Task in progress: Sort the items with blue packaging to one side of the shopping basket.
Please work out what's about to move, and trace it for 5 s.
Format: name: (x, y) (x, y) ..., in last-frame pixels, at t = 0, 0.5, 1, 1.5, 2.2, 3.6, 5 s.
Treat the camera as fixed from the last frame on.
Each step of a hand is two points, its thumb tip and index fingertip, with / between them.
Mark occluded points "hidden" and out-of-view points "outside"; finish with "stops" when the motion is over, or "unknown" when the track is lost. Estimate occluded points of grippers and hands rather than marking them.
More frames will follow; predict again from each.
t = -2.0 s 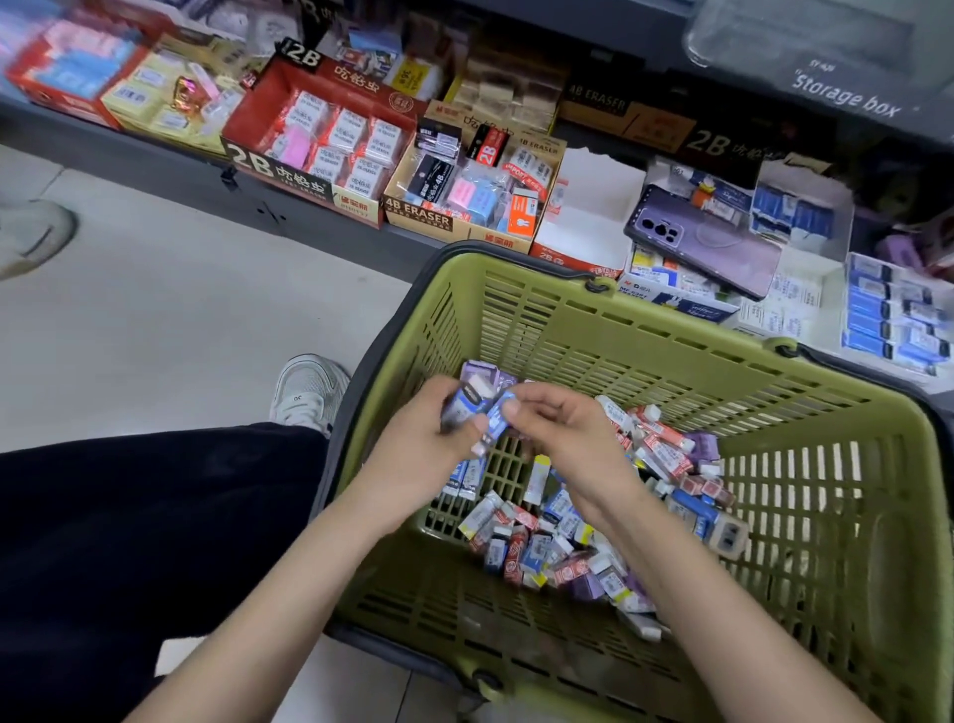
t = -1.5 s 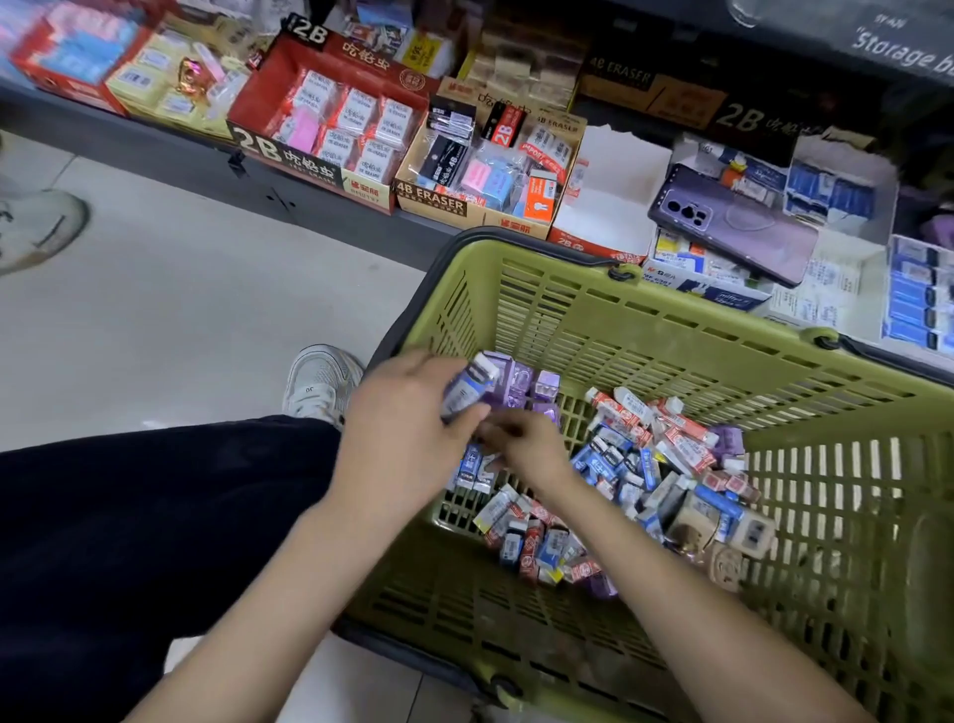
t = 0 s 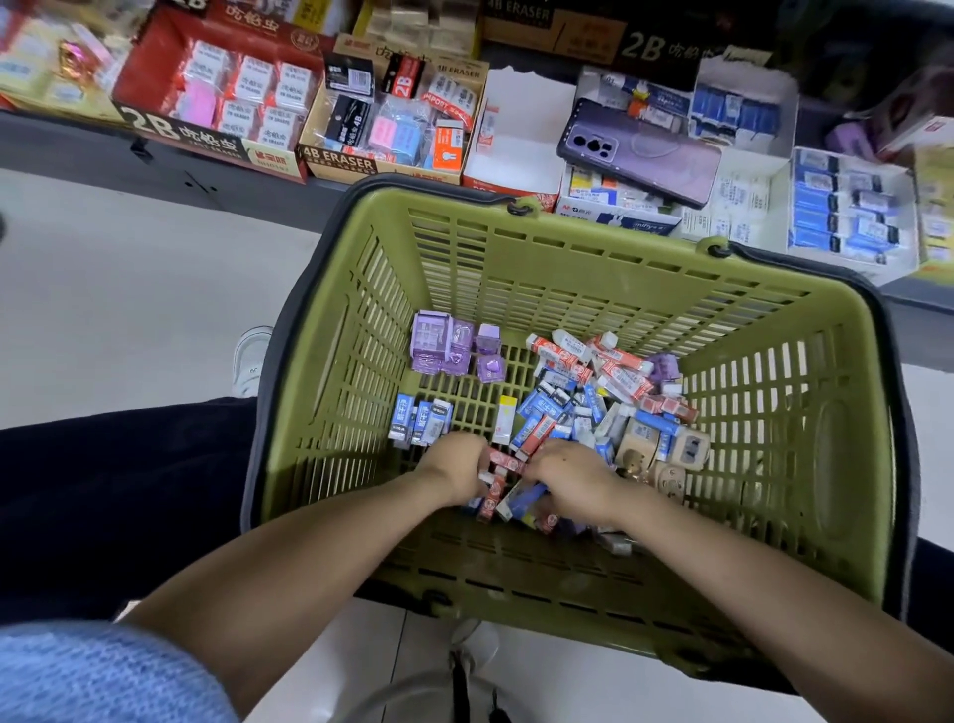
blue and white eraser: hidden (413, 412) (409, 392) (434, 422) stops
left hand: (486, 485)/(483, 463) (415, 389)/(427, 372) (413, 369)/(425, 350) (375, 323)/(392, 295) (400, 346)/(416, 333) (495, 435)/(501, 417) (545, 398)/(533, 376)
right hand: (527, 497)/(521, 484) (443, 419)/(447, 407) (433, 384)/(419, 385) (434, 422)/(446, 418) (454, 485)/(455, 454) (498, 426)/(488, 420) (639, 382)/(640, 386)

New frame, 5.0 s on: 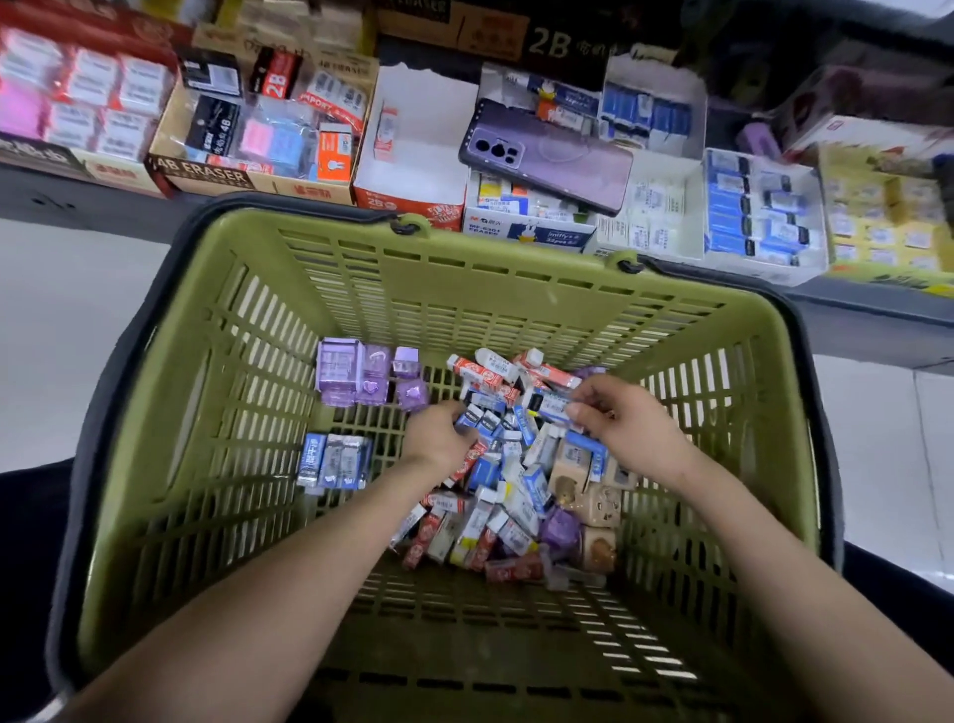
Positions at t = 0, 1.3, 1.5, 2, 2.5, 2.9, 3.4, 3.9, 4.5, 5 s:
blue and white eraser: (552, 407) (443, 433) (323, 471) (323, 471) hidden hidden hidden hidden hidden hidden
blue-sleeved eraser with black band: hidden (364, 419) (277, 433) (249, 402) (342, 454) hidden hidden hidden hidden hidden
blue-sleeved eraser with black band: hidden (327, 406) (229, 415) (186, 391) (260, 414) (287, 420) (316, 406) (305, 459) stops
left hand: (473, 423)/(461, 399) (364, 405)/(365, 378) (286, 408)/(287, 377) (254, 380)/(253, 352) (253, 402)/(265, 355) (290, 405)/(308, 370) (320, 410)/(329, 373) (216, 370)/(231, 322) (369, 417)/(386, 386) (432, 485)/(442, 463)
right hand: (566, 404)/(568, 408) (467, 443)/(465, 453) (340, 474)/(333, 488) (332, 400)/(318, 425) (336, 434)/(343, 424) (335, 399)/(340, 404) (321, 419)/(324, 403) (309, 438)/(314, 445) (474, 440)/(467, 412) (485, 449)/(480, 431)

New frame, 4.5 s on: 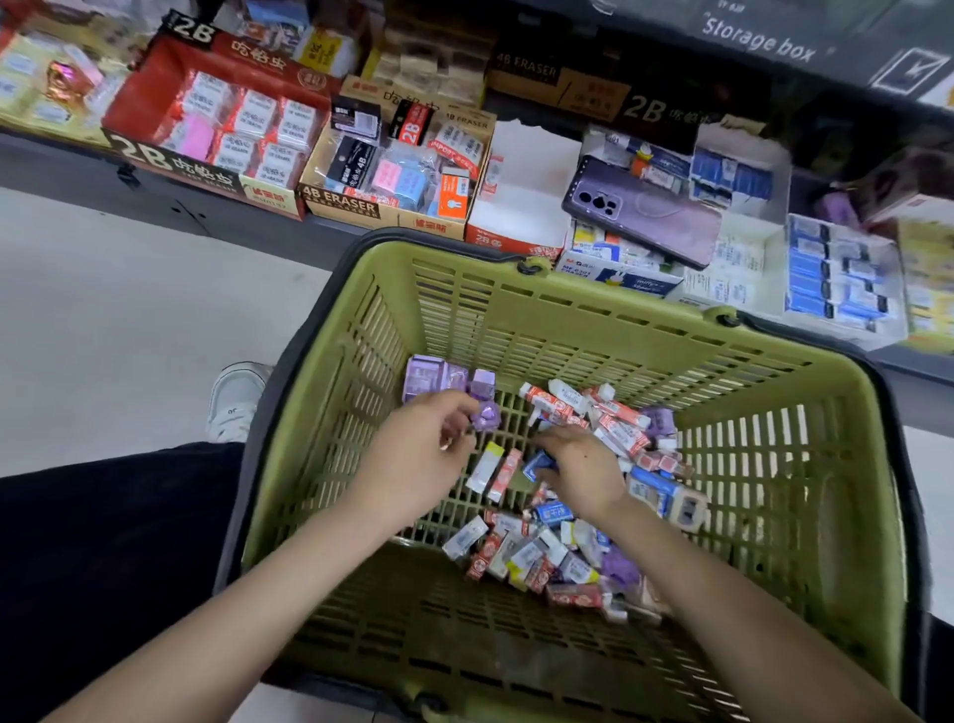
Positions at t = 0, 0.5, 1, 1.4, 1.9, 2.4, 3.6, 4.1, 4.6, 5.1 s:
blue-sleeved eraser with black band: (538, 465) (553, 469) (623, 445) (629, 445) (647, 448) (609, 468) (359, 418) (387, 398) (375, 385) (433, 422)
blue and white eraser: hidden hidden hidden hidden (562, 453) (547, 452) (389, 402) (469, 462) (436, 460) hidden
left hand: (468, 432)/(484, 406) (503, 503)/(512, 484) (575, 506)/(556, 485) (587, 515)/(570, 478) (573, 457)/(566, 461) (563, 450)/(548, 435) (399, 397)/(402, 358) (396, 392)/(406, 351) (393, 370)/(392, 343) (449, 421)/(449, 403)
right hand: (538, 465)/(532, 437) (551, 475)/(545, 457) (629, 455)/(643, 470) (637, 454)/(646, 458) (649, 455)/(660, 468) (619, 474)/(612, 449) (436, 413)/(427, 413) (460, 472)/(466, 427) (412, 457)/(437, 418) (422, 452)/(410, 433)

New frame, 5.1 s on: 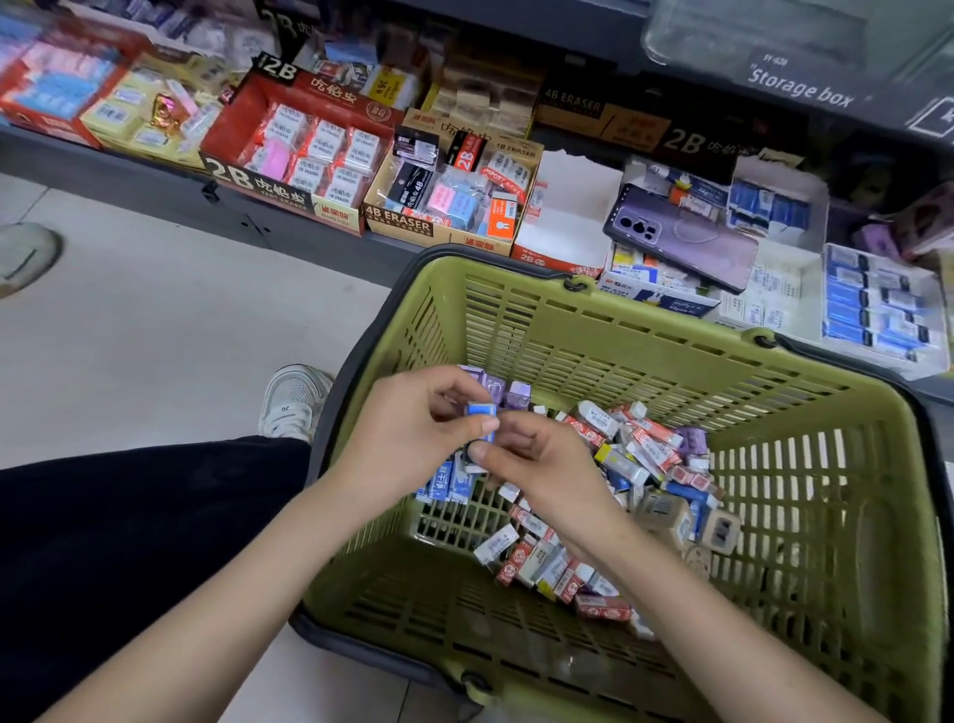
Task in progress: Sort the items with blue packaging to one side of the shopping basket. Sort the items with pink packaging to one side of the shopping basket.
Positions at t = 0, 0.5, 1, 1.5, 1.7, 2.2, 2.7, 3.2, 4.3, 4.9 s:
blue-sleeved eraser with black band: (480, 423) (424, 450) stops
left hand: (497, 422)/(499, 404) (400, 393)/(409, 347) (509, 423)/(522, 402) (512, 476)/(518, 446) (523, 475)/(512, 445) (538, 497)/(526, 471) (549, 489)/(538, 459) (551, 461)/(543, 425) (625, 461)/(599, 445) (631, 473)/(599, 449)
right hand: (470, 450)/(459, 432) (420, 457)/(422, 473) (540, 483)/(548, 472) (587, 519)/(580, 502) (620, 517)/(610, 510) (601, 512)/(593, 487) (583, 526)/(574, 523) (644, 478)/(622, 467) (686, 476)/(677, 462) (685, 520)/(682, 481)

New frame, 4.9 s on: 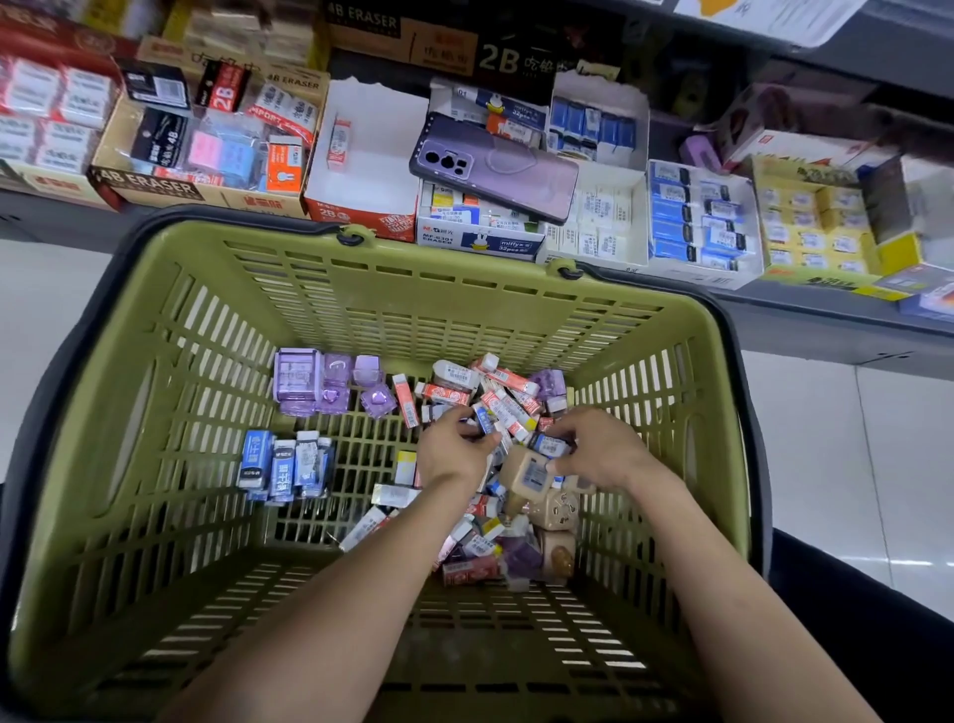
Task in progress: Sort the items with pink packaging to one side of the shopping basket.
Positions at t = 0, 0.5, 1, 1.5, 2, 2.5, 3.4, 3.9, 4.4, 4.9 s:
blue-sleeved eraser with black band: (483, 419) (492, 417) (475, 432) (431, 426) (408, 409) (406, 409) (344, 433) (118, 409) outside (45, 397)
blue eraser with barcode: (550, 446) (545, 438) (510, 420) (449, 457) (429, 440) (426, 442) (381, 449) (202, 431) (48, 392) (185, 406)
beige box-shaped sharpener: (526, 473) (526, 473) (526, 473) (526, 473) (526, 473) (526, 473) (483, 459) (415, 418) stops
left hand: (497, 427)/(467, 409) (503, 417)/(482, 412) (484, 431)/(483, 411) (461, 429)/(433, 395) (438, 420)/(425, 391) (434, 421)/(421, 391) (392, 440)/(382, 408) (203, 414)/(199, 364) (35, 380)/(28, 307) (183, 394)/(163, 334)
right hand: (547, 465)/(546, 426) (552, 452)/(548, 427) (512, 456)/(525, 434) (552, 482)/(551, 430) (535, 433)/(525, 416) (529, 471)/(523, 457) (499, 496)/(496, 481) (482, 464)/(494, 444) (254, 433)/(276, 440) (238, 371)/(224, 376)

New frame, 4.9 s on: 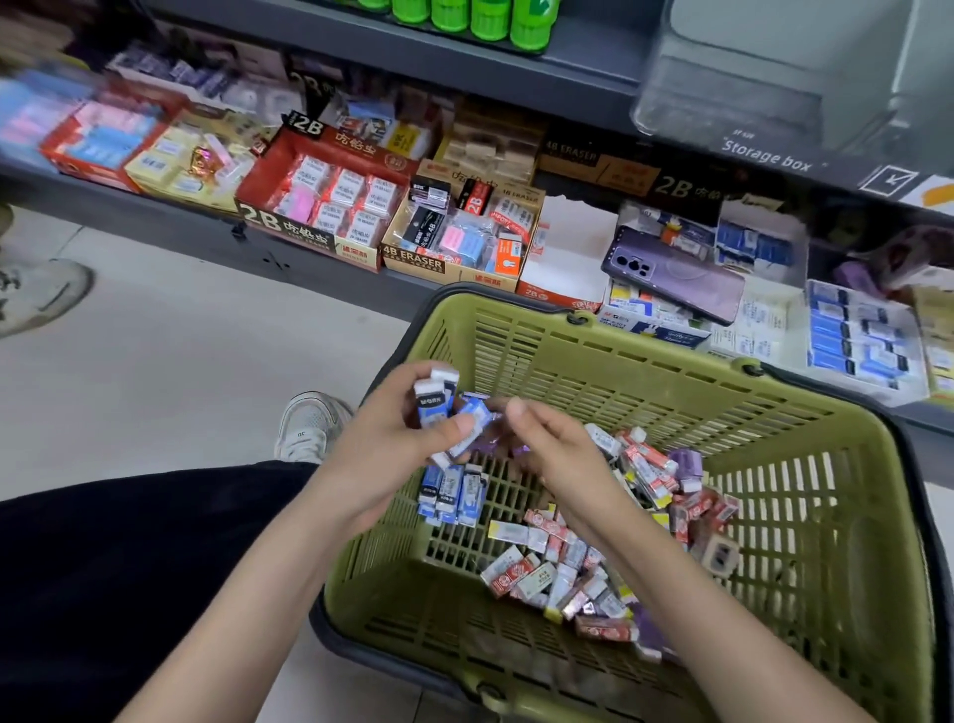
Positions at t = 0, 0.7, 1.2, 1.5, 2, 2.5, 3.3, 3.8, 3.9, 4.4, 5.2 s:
blue-sleeved eraser with black band: (432, 402) (468, 446) (497, 462) (509, 497) (491, 501) (498, 497) stops
blue and white eraser: hidden hidden hidden hidden hidden hidden hidden (581, 542) (583, 543) (560, 513) (489, 457)
left hand: (473, 416)/(466, 372) (474, 454)/(476, 436) (508, 488)/(500, 453) (432, 395)/(434, 353) (419, 408)/(425, 366) (418, 406)/(424, 364) (445, 405)/(459, 368) (460, 419)/(474, 383) (464, 423)/(479, 388) (551, 520)/(554, 484) (485, 449)/(490, 420)
right hand: (501, 406)/(478, 408) (470, 465)/(472, 469) (489, 468)/(485, 450) (500, 484)/(507, 471) (484, 491)/(494, 460) (516, 543)/(512, 514) (574, 530)/(579, 490) (566, 549)/(583, 510) (573, 549)/(591, 523) (556, 525)/(564, 513) (580, 492)/(591, 451)

